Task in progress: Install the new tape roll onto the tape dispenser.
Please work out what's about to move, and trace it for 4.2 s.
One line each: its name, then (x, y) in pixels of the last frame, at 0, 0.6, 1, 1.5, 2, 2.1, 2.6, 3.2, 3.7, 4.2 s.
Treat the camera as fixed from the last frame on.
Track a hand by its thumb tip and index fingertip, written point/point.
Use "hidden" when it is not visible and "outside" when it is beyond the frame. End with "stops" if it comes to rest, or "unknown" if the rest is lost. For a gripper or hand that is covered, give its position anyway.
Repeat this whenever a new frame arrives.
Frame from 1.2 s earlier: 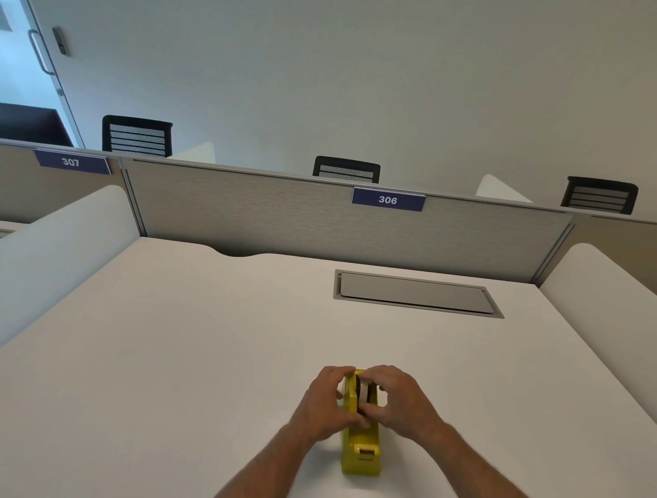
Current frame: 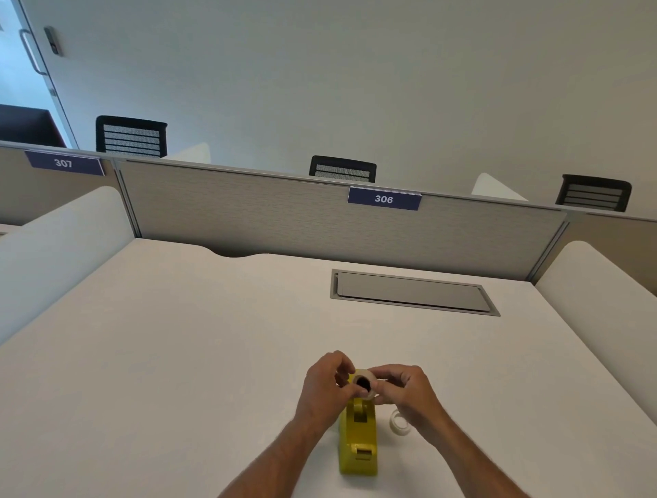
white tape roll on black hub: (364, 384) (361, 390) (359, 392) (359, 397) stops
left hand: (365, 389)/(355, 372) (351, 392)/(354, 377) (356, 389)/(355, 371) (353, 399)/(361, 367) (357, 410)/(360, 379) (360, 411)/(360, 377) (367, 413)/(361, 380) (366, 413)/(362, 380) (357, 433)/(353, 366) (357, 431)/(353, 366)
right hand: (370, 385)/(363, 377) (366, 397)/(362, 384) (363, 398)/(359, 379) (371, 403)/(362, 385) (359, 417)/(355, 392) (359, 416)/(356, 392) (364, 406)/(362, 405) (366, 401)/(367, 402) (361, 413)/(365, 414) (363, 424)/(363, 424)

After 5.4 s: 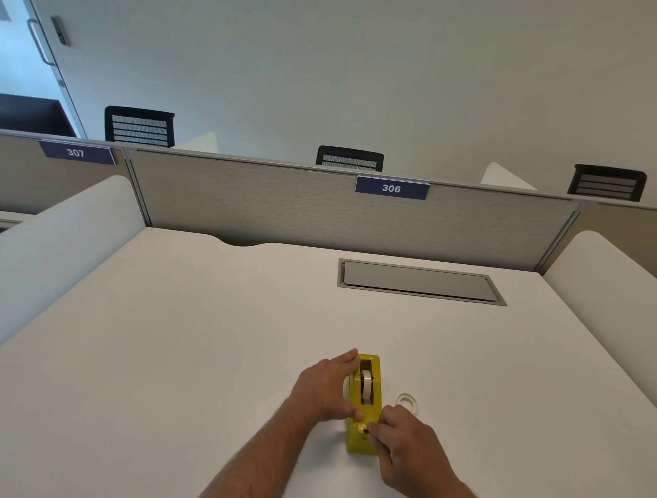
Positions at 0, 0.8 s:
right hand: (369, 450)/(371, 446) (367, 463)/(366, 453)

